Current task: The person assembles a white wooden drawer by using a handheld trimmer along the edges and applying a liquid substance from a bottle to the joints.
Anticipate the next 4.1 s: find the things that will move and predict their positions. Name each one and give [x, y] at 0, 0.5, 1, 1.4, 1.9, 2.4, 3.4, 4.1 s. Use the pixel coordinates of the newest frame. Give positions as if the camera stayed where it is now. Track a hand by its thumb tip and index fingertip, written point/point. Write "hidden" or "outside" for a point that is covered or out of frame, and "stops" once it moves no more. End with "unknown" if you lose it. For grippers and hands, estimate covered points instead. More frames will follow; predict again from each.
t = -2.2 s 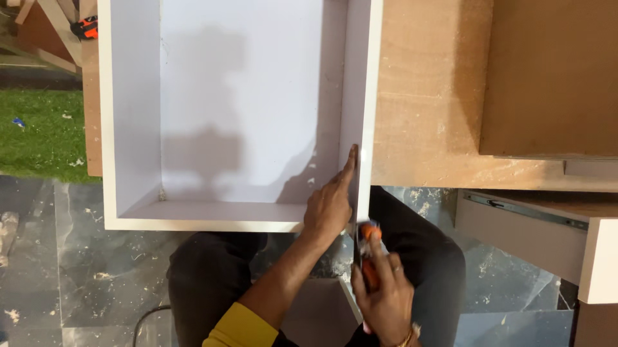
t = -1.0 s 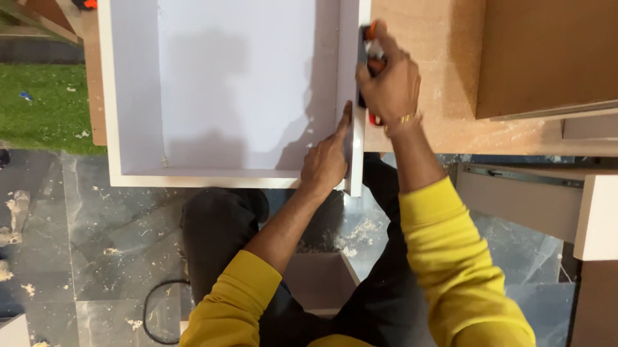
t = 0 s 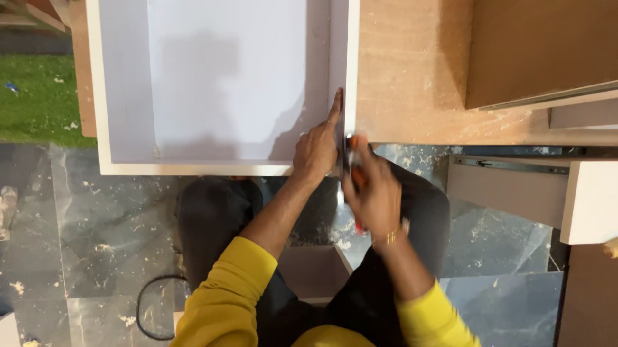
small orange and black hand plane: [356, 181] [358, 66] [355, 177] [359, 104] [359, 91] [357, 201] [383, 213] [381, 217]
left hand: [326, 141]/[336, 89] [325, 137]/[337, 89] [325, 134]/[334, 87] [326, 133]/[336, 87] [326, 136]/[337, 86] [326, 138]/[337, 90] [357, 124]/[336, 122] [359, 130]/[336, 119]
right hand: [347, 176]/[359, 140] [349, 67]/[367, 24] [344, 168]/[360, 134] [352, 100]/[370, 58] [350, 86]/[363, 50] [348, 198]/[361, 164] [373, 213]/[396, 180] [373, 215]/[394, 182]

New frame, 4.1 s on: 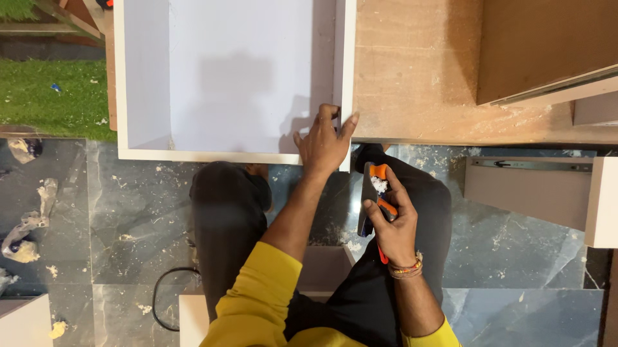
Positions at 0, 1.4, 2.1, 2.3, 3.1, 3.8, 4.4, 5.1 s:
small orange and black hand plane: [375, 203] [382, 208] [379, 212] [377, 211] [376, 207] [373, 209] [404, 236] [376, 233]
left hand: [356, 118]/[334, 109] [350, 130]/[333, 111] [341, 140]/[346, 128] [338, 138]/[348, 127] [336, 143]/[349, 135] [337, 147]/[349, 138] [356, 185]/[355, 160] [366, 193]/[381, 185]
right hand: [366, 201]/[388, 169] [373, 207]/[394, 175] [371, 209]/[391, 178] [369, 209]/[390, 178] [368, 207]/[389, 175] [366, 207]/[386, 175] [416, 228]/[374, 203] [399, 237]/[369, 213]

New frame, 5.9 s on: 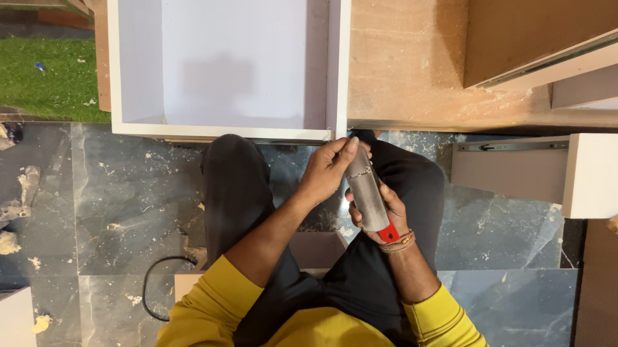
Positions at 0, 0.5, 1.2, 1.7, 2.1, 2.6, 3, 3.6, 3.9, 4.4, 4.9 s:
small orange and black hand plane: [368, 191] [369, 200] [365, 145] [345, 177] [347, 150] [354, 90] [347, 137] [349, 141] [353, 59] [353, 53] [346, 167]
left hand: [365, 154]/[367, 145] [363, 162]/[369, 153] [339, 146]/[328, 97] [321, 106]/[314, 116] stops
right hand: [389, 187]/[360, 176] [386, 195]/[362, 178] [356, 147]/[377, 109] [336, 172]/[349, 133] [339, 149]/[353, 109] [346, 93]/[360, 53] [341, 138]/[355, 100] [342, 134]/[355, 98] [343, 63]/[357, 19] [345, 55]/[357, 22] [339, 161]/[351, 120]

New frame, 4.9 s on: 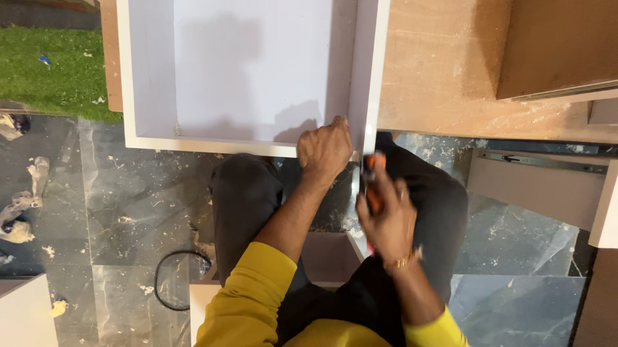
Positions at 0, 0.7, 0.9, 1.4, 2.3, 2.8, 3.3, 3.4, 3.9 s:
small orange and black hand plane: [373, 198] [372, 190] [387, 58] [375, 179] [390, 60] [388, 105] [375, 176] [381, 119] [376, 163]
right hand: [365, 189]/[382, 149] [362, 181]/[380, 144] [375, 57]/[393, 20] [368, 170]/[386, 132] [375, 62]/[396, 27] [379, 101]/[399, 60] [368, 165]/[387, 127] [372, 116]/[391, 76] [370, 156]/[386, 121]

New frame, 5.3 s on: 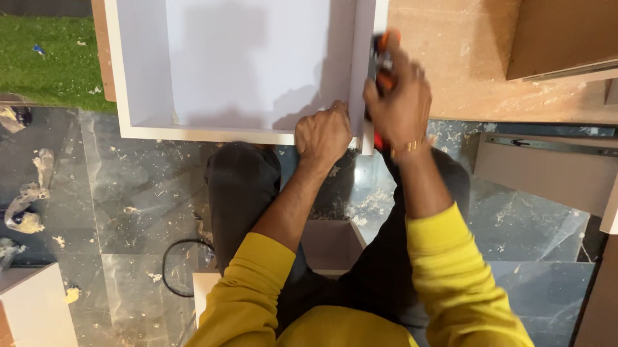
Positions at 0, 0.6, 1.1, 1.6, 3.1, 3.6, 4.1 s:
small orange and black hand plane: [381, 87] [383, 88] [386, 76] [375, 145] outside outside outside
right hand: [371, 91]/[391, 47] [373, 95]/[394, 50] [375, 81]/[399, 34] [368, 141]/[387, 100] outside outside outside

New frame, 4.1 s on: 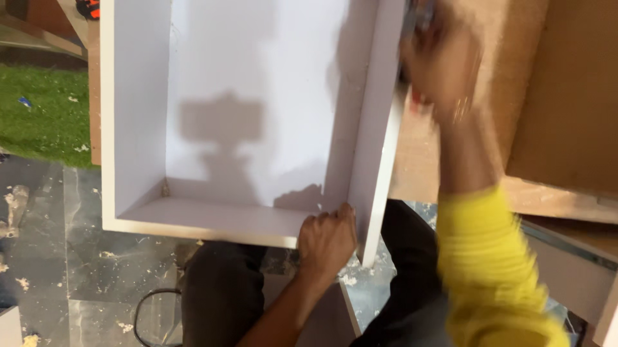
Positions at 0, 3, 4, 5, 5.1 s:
small orange and black hand plane: [417, 46] outside outside [428, 19] [427, 27]
right hand: [403, 46]/[427, 9] [419, 5]/outside outside unknown

